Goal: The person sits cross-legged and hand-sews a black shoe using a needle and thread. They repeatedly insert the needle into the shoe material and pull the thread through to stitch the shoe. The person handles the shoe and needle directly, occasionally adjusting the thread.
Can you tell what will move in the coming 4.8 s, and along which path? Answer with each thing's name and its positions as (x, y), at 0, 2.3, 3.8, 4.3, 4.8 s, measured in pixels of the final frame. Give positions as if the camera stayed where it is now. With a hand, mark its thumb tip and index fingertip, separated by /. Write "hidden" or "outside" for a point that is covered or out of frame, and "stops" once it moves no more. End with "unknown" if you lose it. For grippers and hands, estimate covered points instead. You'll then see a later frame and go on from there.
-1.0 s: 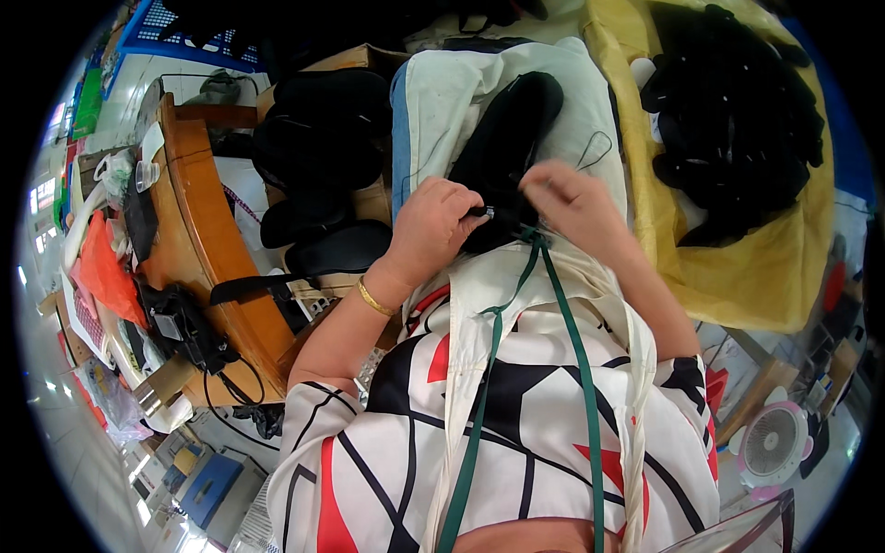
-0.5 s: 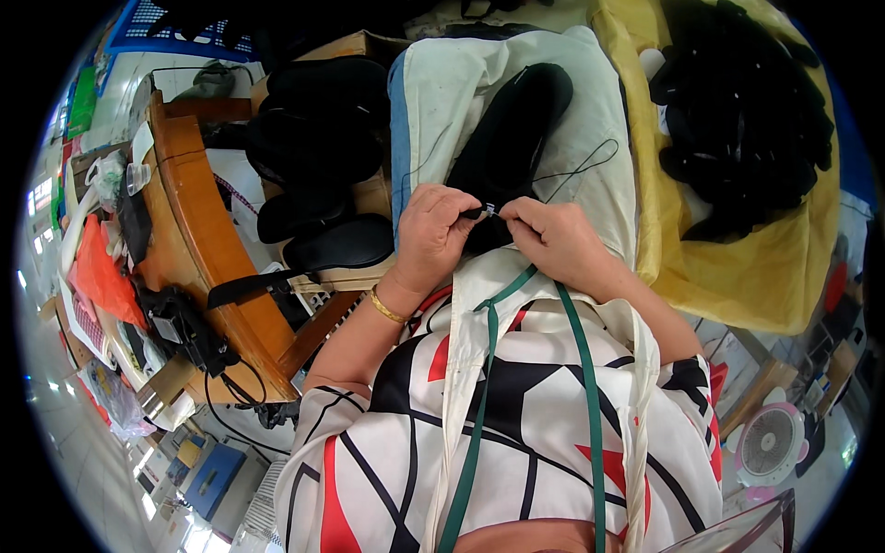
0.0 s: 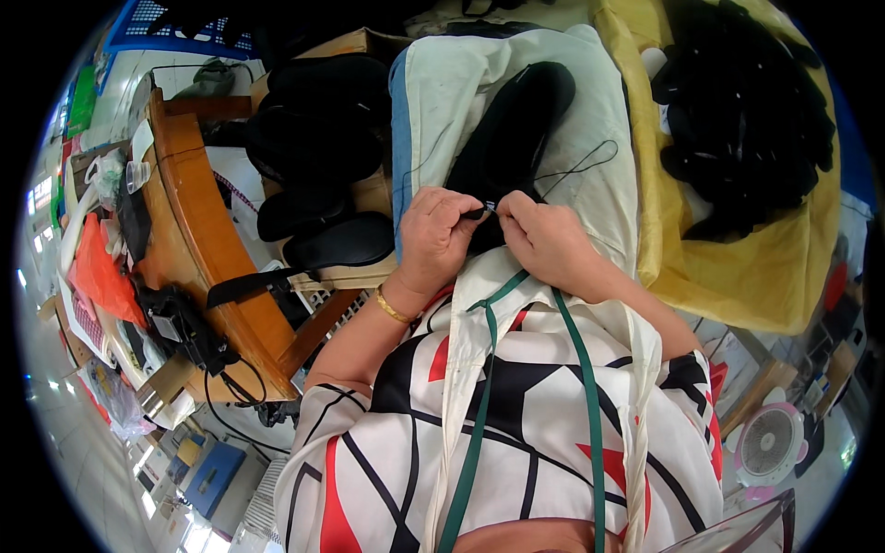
black shoe with bow: (509, 149) (506, 151) (456, 177) (477, 171) (476, 169)
needle with black thread: (496, 210) hidden (752, 124) (508, 94) (475, 116)
left hand: (477, 217)/(476, 206) (479, 208)/(456, 201) (420, 88)/(438, 81) (463, 136)/(439, 130) (458, 145)/(440, 138)

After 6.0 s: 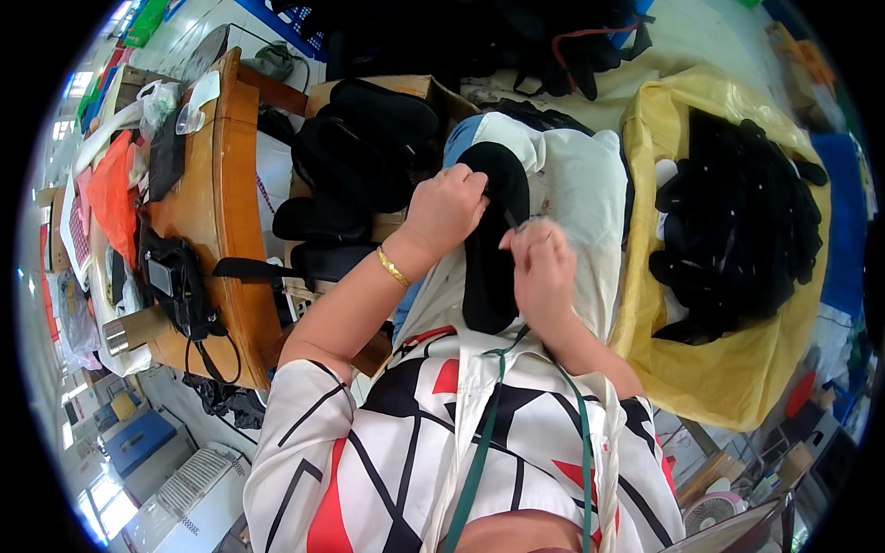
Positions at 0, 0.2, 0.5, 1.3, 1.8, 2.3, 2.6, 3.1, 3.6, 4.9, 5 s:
black shoe with bow: (489, 238) (492, 240) (501, 247) (502, 250) (500, 252) (488, 248) (488, 246) (484, 242) (488, 244) (492, 250) (491, 253)
needle with black thread: (510, 221) (504, 239) (596, 261) (699, 325) (609, 238) (501, 201) (490, 205) (491, 206) (490, 203) (437, 148) (438, 149)
left hand: (484, 202)/(483, 190) (486, 200)/(487, 185) (493, 208)/(491, 186) (532, 206)/(493, 189) (534, 206)/(496, 186) (485, 189)/(473, 190) stops
right hand: (536, 225)/(523, 251) (522, 251)/(518, 263) (606, 263)/(604, 252) (719, 332)/(717, 325) (619, 241)/(613, 237) (503, 218)/(502, 222) (500, 223)/(498, 220) (494, 225)/(502, 220) (499, 226)/(504, 219) (502, 169)/(506, 171) (514, 150)/(514, 159)

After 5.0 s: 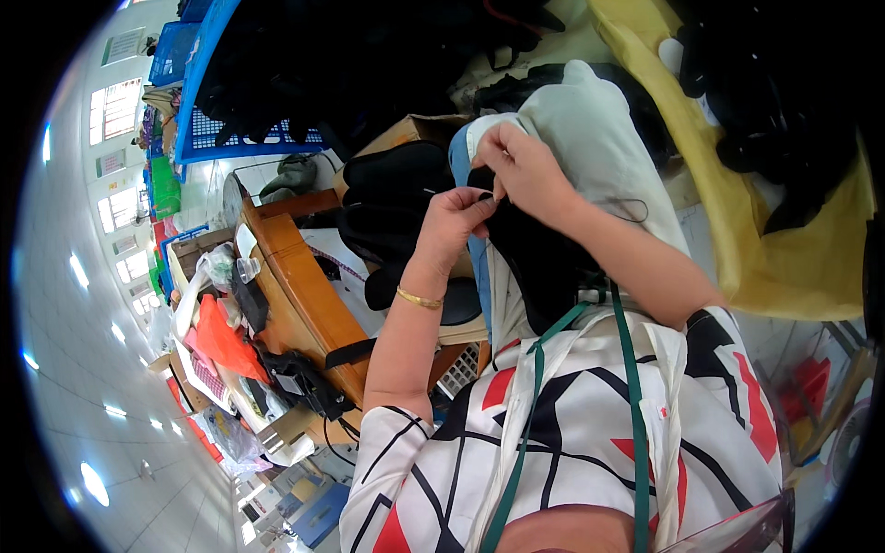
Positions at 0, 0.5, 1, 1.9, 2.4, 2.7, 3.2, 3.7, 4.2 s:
black shoe with bow: (532, 253) (534, 241) (533, 243) (516, 262) (550, 290) (553, 292) (553, 301) (547, 295) (554, 286)
needle with black thread: (431, 192) (432, 193) (456, 202) (528, 229) (619, 216) (683, 246) (572, 249) (551, 246) (546, 246)
left hand: (496, 200)/(497, 202) (499, 197)/(499, 201) (508, 223)/(504, 199) (515, 212)/(524, 191) (562, 241)/(552, 244) (570, 261)/(561, 262) (563, 251)/(554, 262) (549, 249)/(550, 254) (550, 257)/(543, 258)
right hand: (485, 156)/(492, 163) (802, 108)/(800, 109) (555, 170)/(560, 165) (544, 225)/(544, 255) (600, 248)/(604, 246) (692, 259)/(695, 250) (597, 249)/(596, 246) (566, 249)/(564, 246) (761, 143)/(757, 153)

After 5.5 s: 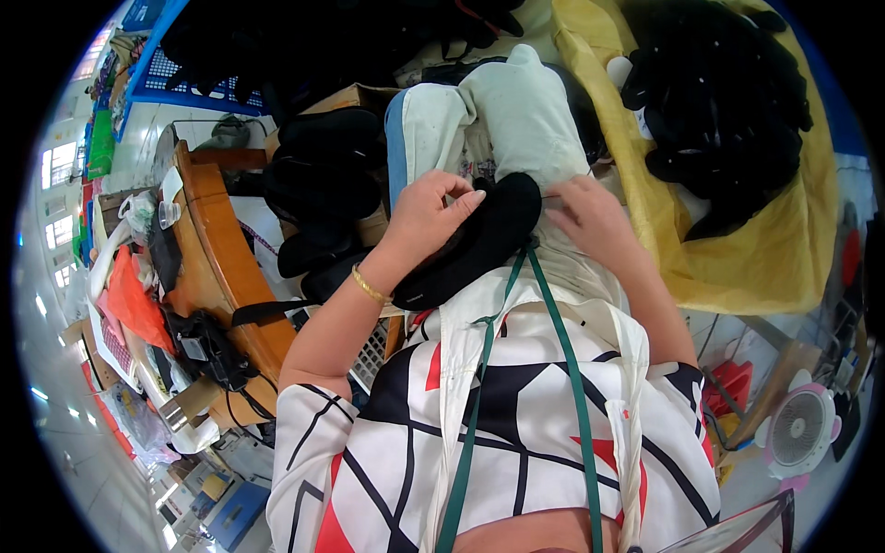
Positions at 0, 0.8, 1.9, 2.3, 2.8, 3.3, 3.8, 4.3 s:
needle with black thread: (470, 195) (487, 208) (483, 198) (486, 185) (479, 182) (480, 177) (481, 187) (480, 186)
small thread scissors: hidden hidden hidden hidden (512, 254) (512, 251) (493, 201) (496, 196)
left hand: (479, 197)/(468, 199) (482, 223)/(481, 226) (482, 207)/(476, 206) (489, 198)/(482, 196) (478, 185)/(477, 189) (479, 180)/(482, 185) (480, 182)/(479, 191) (479, 185)/(479, 192)
right hand: (561, 208)/(560, 195) (511, 209)/(508, 205) (727, 145)/(724, 152) unknown

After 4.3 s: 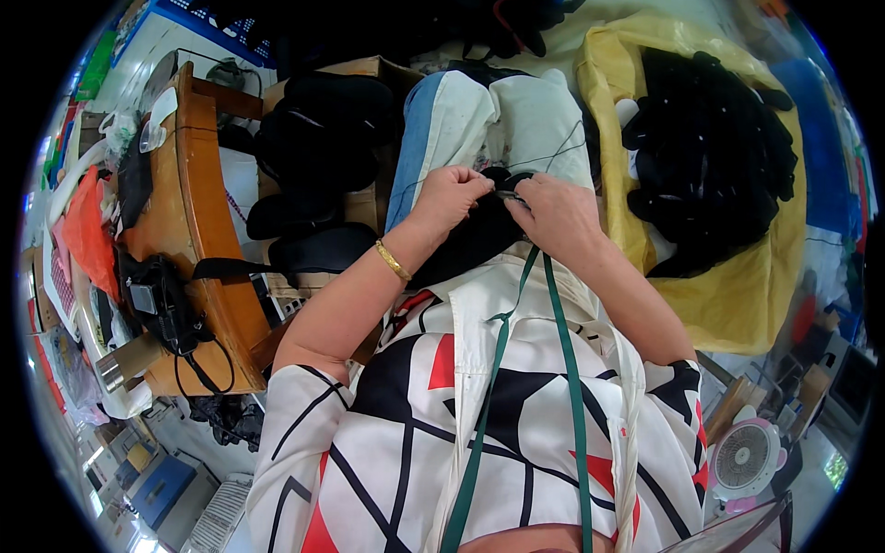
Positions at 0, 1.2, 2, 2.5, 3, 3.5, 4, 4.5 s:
black shoe with bow: (473, 235) (495, 232) (579, 149) hidden hidden hidden hidden hidden
needle with black thread: (492, 182) (600, 215) (623, 177) (635, 155) (544, 192) (524, 173) (514, 187) (546, 179)
black bow with silver center: hidden hidden hidden hidden (494, 187) (500, 195) (494, 210) (490, 218)
small thread scissors: (510, 195) hidden (506, 233) stops
left hand: (493, 181)/(490, 189) (495, 247)/(489, 238) (511, 202)/(506, 187) (478, 192)/(476, 188) (488, 185)/(488, 181) (481, 190)/(476, 191) (479, 204)/(476, 204) (478, 226)/(483, 212)
right hand: (512, 202)/(528, 203) (601, 221)/(600, 217) (642, 175)/(627, 185) (639, 164)/(627, 160) (552, 202)/(546, 195) (518, 191)/(515, 184) (511, 198)/(507, 202) (543, 193)/(538, 181)

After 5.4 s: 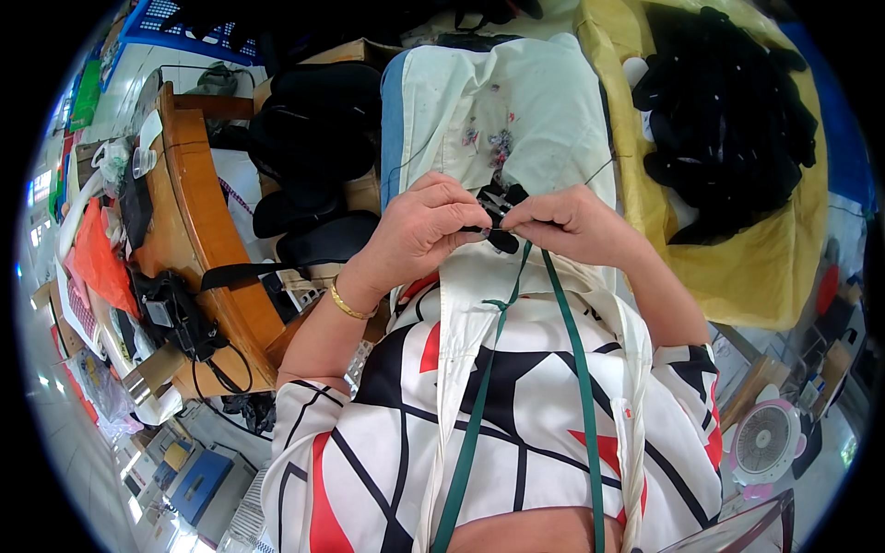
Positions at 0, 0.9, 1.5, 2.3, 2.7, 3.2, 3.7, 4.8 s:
plain black shoe: (328, 241) (328, 241) (328, 241) (328, 241) (328, 241) (328, 241) (333, 242) (425, 208)
needle with black thread: (496, 229) (494, 234) (501, 236) (518, 215) (774, 162) (482, 168) (492, 163) (543, 95)
black bow with silver center: (492, 232) (492, 240) (498, 245) (487, 207) (471, 206) (462, 193) (474, 193) (519, 94)
left hand: (476, 242)/(484, 223) (478, 247)/(486, 232) (486, 256)/(491, 239) (479, 222)/(480, 210) (464, 215)/(464, 207) (347, 228)/(349, 231) (333, 245)/(336, 242) (460, 180)/(480, 211)
right hand: (524, 232)/(508, 226) (515, 238)/(502, 235) (507, 242)/(503, 225) (534, 200)/(532, 206) (784, 176)/(780, 183) (485, 189)/(488, 186) (497, 182)/(500, 188) (558, 103)/(543, 105)

